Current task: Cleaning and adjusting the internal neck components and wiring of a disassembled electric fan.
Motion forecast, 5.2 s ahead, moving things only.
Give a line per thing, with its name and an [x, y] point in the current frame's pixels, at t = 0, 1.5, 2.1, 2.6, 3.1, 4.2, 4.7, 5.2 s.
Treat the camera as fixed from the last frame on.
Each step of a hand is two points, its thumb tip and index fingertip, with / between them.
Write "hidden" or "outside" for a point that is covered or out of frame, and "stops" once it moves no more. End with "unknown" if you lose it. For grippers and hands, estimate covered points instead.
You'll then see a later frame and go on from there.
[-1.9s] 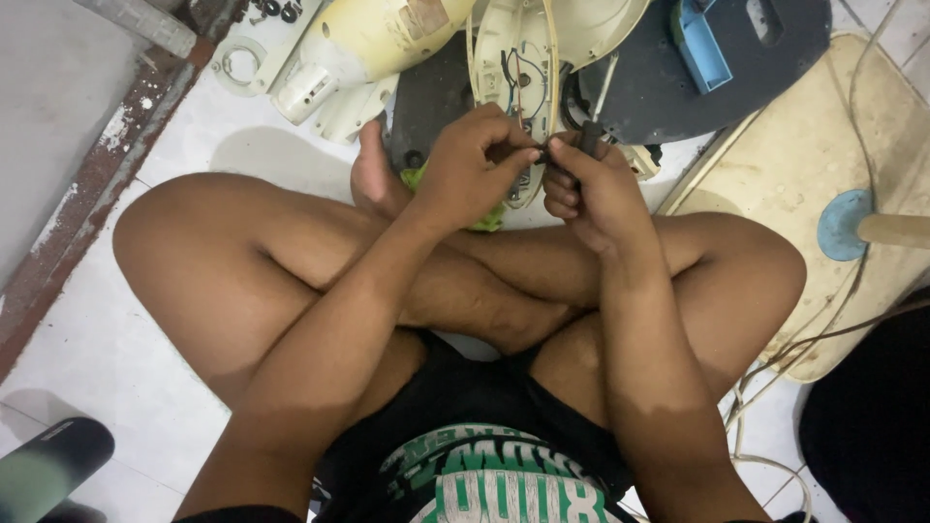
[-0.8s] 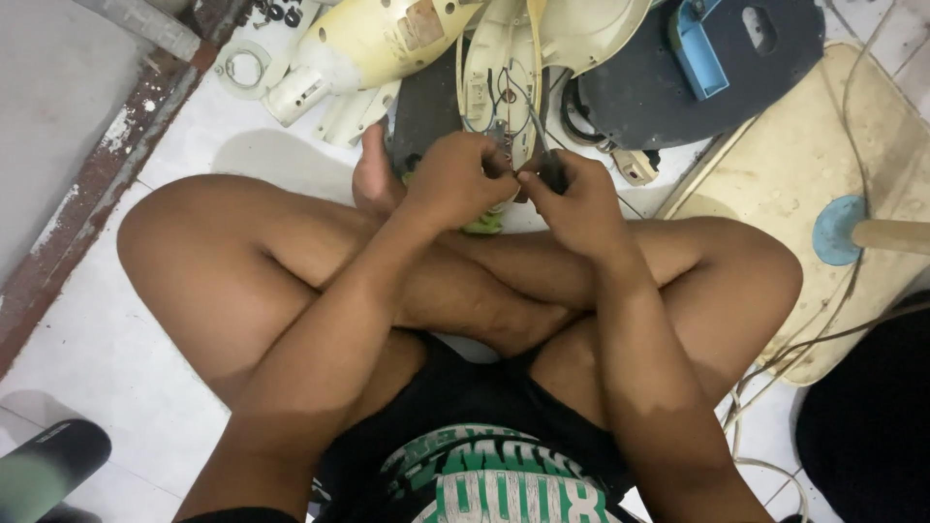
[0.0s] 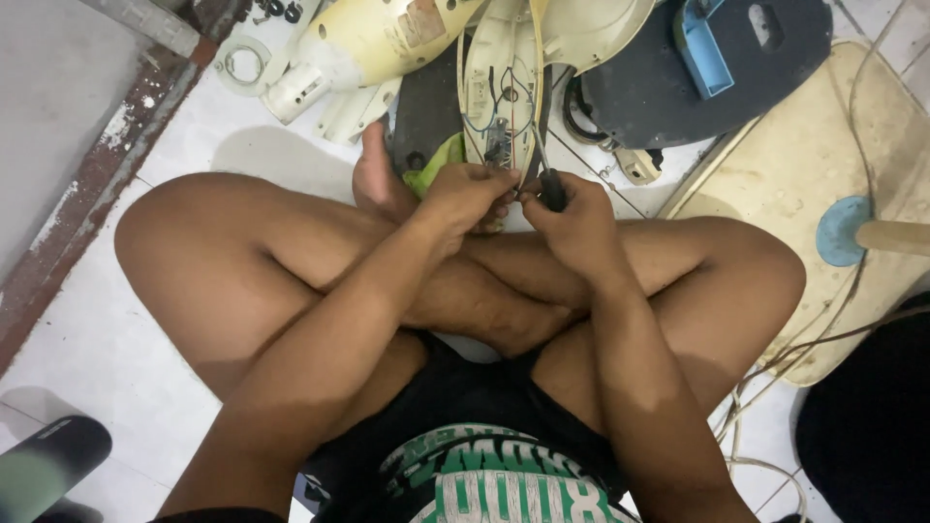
black-handled screwdriver: [546, 174] [554, 167] [545, 163] [547, 159] [540, 166] [556, 146] [552, 147] [548, 151]
strip of black electrical tape: [525, 186] [525, 174] [524, 162] [518, 159] [519, 155] [524, 142] stops
open cream fan neck housing with wiring: [503, 102] [502, 96] [502, 93] [508, 93] [512, 93] [516, 88] [514, 89] [508, 88]
left hand: [517, 172]/[508, 185] [502, 183]/[498, 180] [482, 160]/[489, 163] [493, 152]/[493, 165] [513, 151]/[507, 168] [511, 146]/[522, 137] [516, 147]/[525, 146] [510, 145]/[513, 142]
right hand: [527, 204]/[529, 196] [527, 186]/[524, 177] [524, 179]/[522, 170] [523, 173]/[526, 164] [522, 163]/[525, 156] [535, 147]/[530, 148] [533, 146]/[528, 141] [523, 156]/[524, 150]

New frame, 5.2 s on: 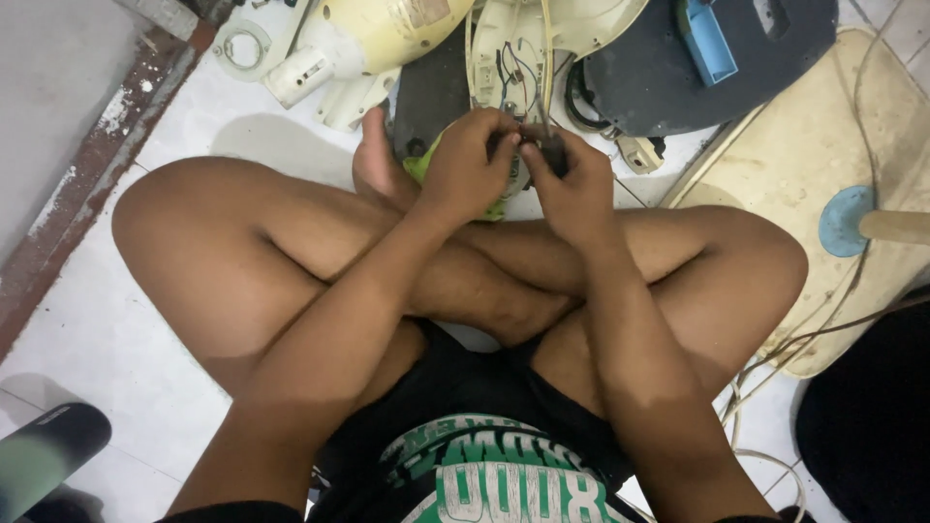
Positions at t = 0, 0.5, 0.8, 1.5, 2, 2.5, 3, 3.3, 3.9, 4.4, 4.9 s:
black-handled screwdriver: [551, 142] [582, 124] [557, 149] [543, 160] [562, 143] [574, 132] [585, 132] [598, 125] [622, 176] [608, 170] [644, 158]
strip of black electrical tape: [523, 134] [533, 139] [518, 133] [522, 133] [525, 133] [528, 128] [530, 128] [539, 129] [564, 141] [555, 149] [584, 136]
open cream fan neck housing with wiring: [510, 78] [514, 77] [506, 79] [504, 73] [501, 79] [503, 74] [508, 74] [510, 75] [527, 75] [523, 80] [545, 78]
left hand: [513, 137]/[515, 134] [517, 137]/[524, 142] [491, 139]/[503, 140] [533, 143]/[528, 147] [517, 132]/[506, 112] [517, 140]/[520, 89] [521, 142]/[517, 131] [521, 147]/[528, 132] [535, 147]/[546, 137] [532, 149]/[528, 152] [548, 130]/[554, 137]
right hand: [525, 148]/[527, 142] [545, 139]/[540, 145] [522, 155]/[522, 132] [517, 153]/[524, 153] [522, 141]/[519, 147] [533, 137]/[532, 130] [542, 137]/[540, 128] [556, 129]/[552, 124] [582, 158]/[578, 142] [571, 152]/[559, 147] [611, 141]/[601, 143]

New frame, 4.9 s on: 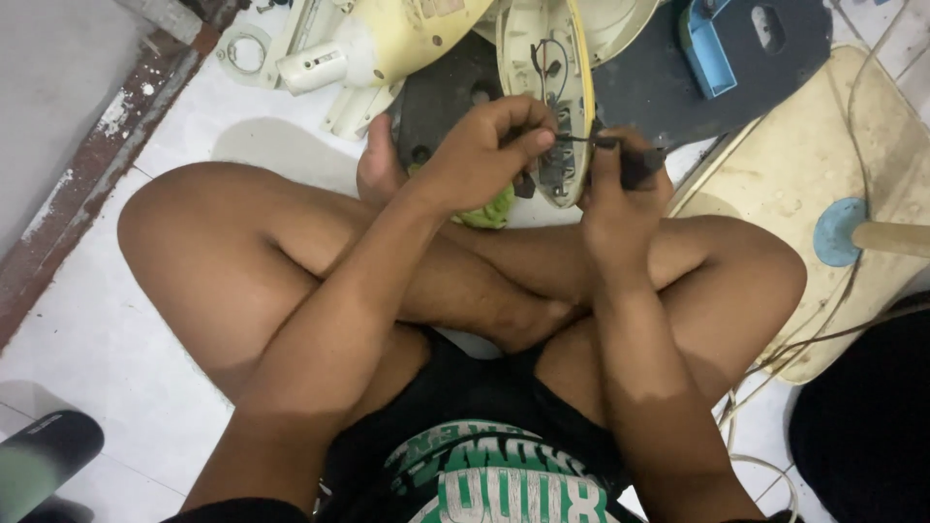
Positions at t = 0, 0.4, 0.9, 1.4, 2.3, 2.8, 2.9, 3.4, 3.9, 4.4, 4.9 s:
black-handled screwdriver: [644, 161] [614, 156] [656, 132] [629, 136] [611, 134] [603, 140] [609, 139] [614, 179] [635, 140] [628, 143] [621, 137]
strip of black electrical tape: [584, 139] [562, 146] [587, 128] [553, 120] [563, 133] [555, 137] [559, 135] [558, 137] [574, 130] [566, 126] [573, 115]
open cream fan neck housing with wiring: [546, 81] [526, 90] [531, 79] [524, 76] [529, 79] [528, 80] [532, 80] [540, 69] [533, 81] stops
left hand: [549, 133]/[555, 140] [541, 164]/[526, 168] [546, 146]/[547, 145] [529, 130]/[525, 135] [540, 145]/[536, 142] [546, 150]/[535, 156] [545, 153]/[540, 152] [539, 135]/[540, 130] [545, 149]/[542, 150] [546, 145]/[540, 135] [541, 146]/[531, 144]
right hand: [611, 144]/[601, 146] [573, 140]/[568, 136] [612, 125]/[607, 123] [576, 153]/[571, 136] [559, 138]/[560, 143] [567, 135]/[557, 130] [575, 133]/[564, 126] [577, 180]/[577, 154] [583, 140]/[586, 121] [588, 139]/[583, 117] [567, 146]/[568, 136]

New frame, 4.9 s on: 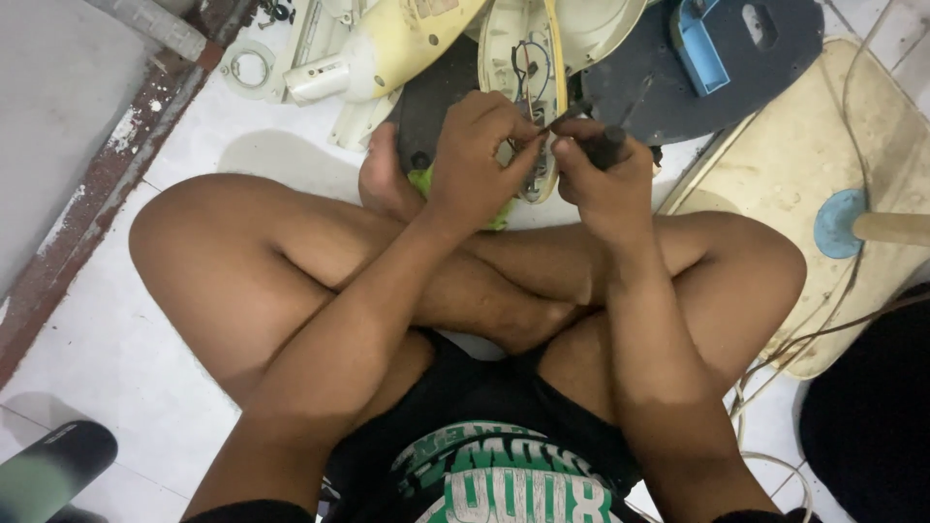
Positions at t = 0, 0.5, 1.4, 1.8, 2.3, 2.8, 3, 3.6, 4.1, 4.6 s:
black-handled screwdriver: [616, 135] [622, 121] [618, 127] [600, 131] [622, 130] [645, 129] [722, 113] [649, 115] [595, 126] [596, 133]
strip of black electrical tape: [568, 115] [571, 125] [574, 121] [558, 118] [568, 112] [587, 116] [668, 89] [606, 109] [561, 125] [532, 142]
open cream fan neck housing with wiring: [523, 78] [520, 82] [521, 83] [515, 82] [521, 78] [522, 83] [518, 87] [487, 91] [483, 88] [490, 82]
left hand: [537, 146]/[527, 143] [542, 144]/[534, 143] [531, 153]/[528, 145] [527, 148]/[523, 143] [539, 139]/[534, 135] [549, 135]/[545, 130] [531, 152]/[534, 136] [462, 169]/[476, 158] [488, 157]/[486, 134] [515, 148]/[518, 144]
right hand: [563, 146]/[564, 136] [572, 138]/[581, 151] [565, 139]/[569, 146] [573, 132]/[576, 135] [580, 123]/[584, 120] [597, 121]/[601, 117] [671, 95]/[672, 106] [600, 124]/[607, 130] [556, 131]/[555, 145] [548, 154]/[545, 137]

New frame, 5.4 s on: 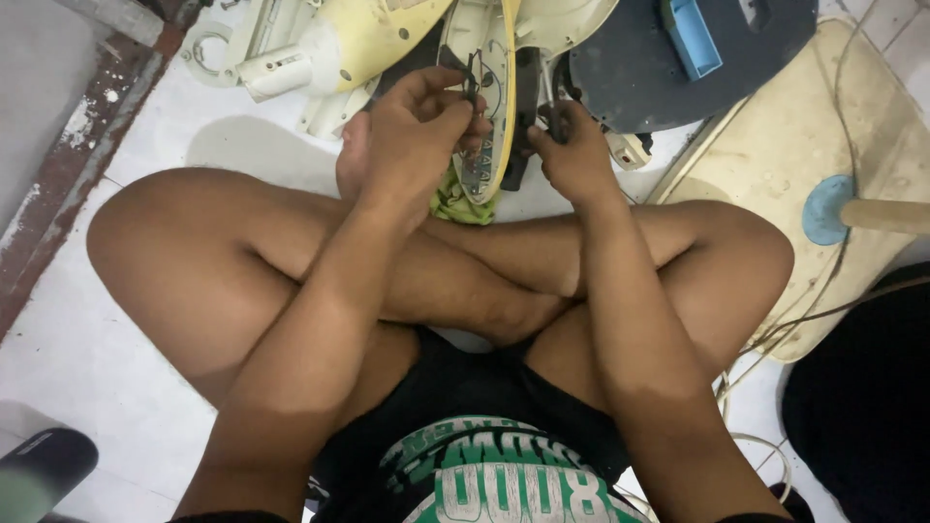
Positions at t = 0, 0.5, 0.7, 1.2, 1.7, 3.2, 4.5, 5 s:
black-handled screwdriver: [554, 113] [553, 119] [559, 123] hidden hidden [541, 155] [541, 155] hidden
strip of black electrical tape: [471, 90] [465, 97] [463, 95] [516, 130] [537, 124] [569, 109] hidden hidden
open cream fan neck housing with wiring: [480, 81] [480, 81] [480, 81] [480, 81] [480, 81] [480, 81] [480, 81] [498, 78]
left hand: [462, 109]/[463, 78] [468, 116]/[481, 103] [473, 109]/[484, 99] [523, 137]/[518, 141] [521, 133]/[524, 141] [532, 139]/[522, 121] [456, 160]/[463, 122] [509, 151]/[496, 147]
right hand: [537, 136]/[546, 115] [533, 143]/[553, 136] [557, 139]/[575, 130] [516, 146]/[514, 117] [552, 111]/[535, 123] [583, 100]/[577, 129] [574, 124]/[564, 126] [526, 140]/[523, 136]

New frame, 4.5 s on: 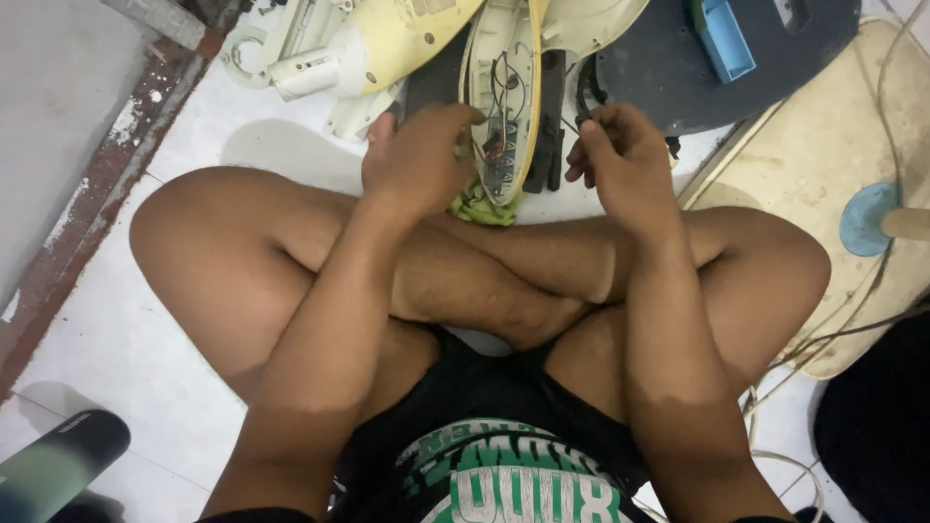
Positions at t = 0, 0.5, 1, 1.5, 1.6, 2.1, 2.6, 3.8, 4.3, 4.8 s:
open cream fan neck housing with wiring: [503, 90] [511, 81] [516, 83] [518, 82] [520, 81] [521, 77] [521, 76] [522, 75] [514, 81] [523, 79]
left hand: [470, 162]/[477, 124] [523, 153]/[510, 149] [527, 153]/[515, 152] [536, 149]/[525, 147] [537, 148]/[524, 153] [538, 140]/[525, 151] [537, 146]/[531, 136] [535, 156]/[530, 149] [510, 159]/[504, 150] [537, 140]/[538, 143]
right hand: [591, 126]/[581, 128] [541, 142]/[538, 138] [539, 153]/[536, 145] [546, 141]/[539, 142] [546, 143]/[540, 145] [533, 144]/[540, 140] [552, 138]/[541, 132] [551, 147]/[547, 144] [542, 148]/[542, 143] [559, 139]/[553, 140]

